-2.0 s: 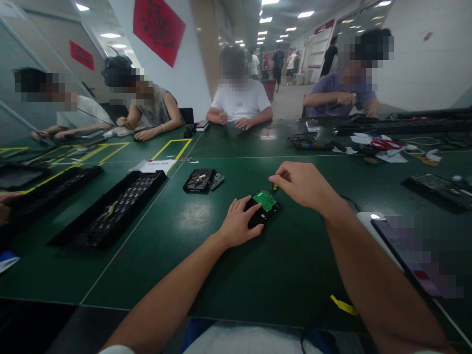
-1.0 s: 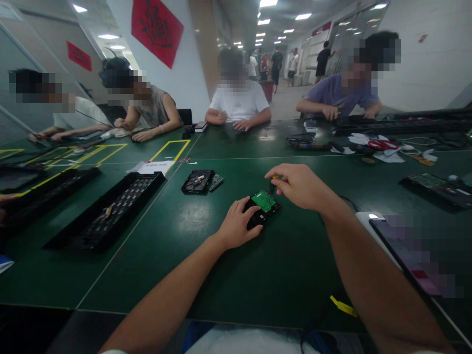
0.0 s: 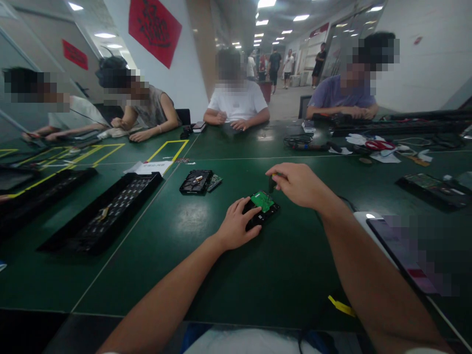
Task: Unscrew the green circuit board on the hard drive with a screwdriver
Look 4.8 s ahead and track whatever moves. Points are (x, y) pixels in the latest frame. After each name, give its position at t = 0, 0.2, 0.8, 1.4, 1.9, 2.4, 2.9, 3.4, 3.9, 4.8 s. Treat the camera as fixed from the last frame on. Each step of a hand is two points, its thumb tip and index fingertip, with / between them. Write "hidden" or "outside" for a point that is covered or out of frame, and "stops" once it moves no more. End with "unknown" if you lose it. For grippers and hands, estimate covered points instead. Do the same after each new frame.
right hand: (275, 175)/(266, 176) (270, 178)/(270, 180) (268, 176)/(278, 178) (270, 175)/(266, 179) stops

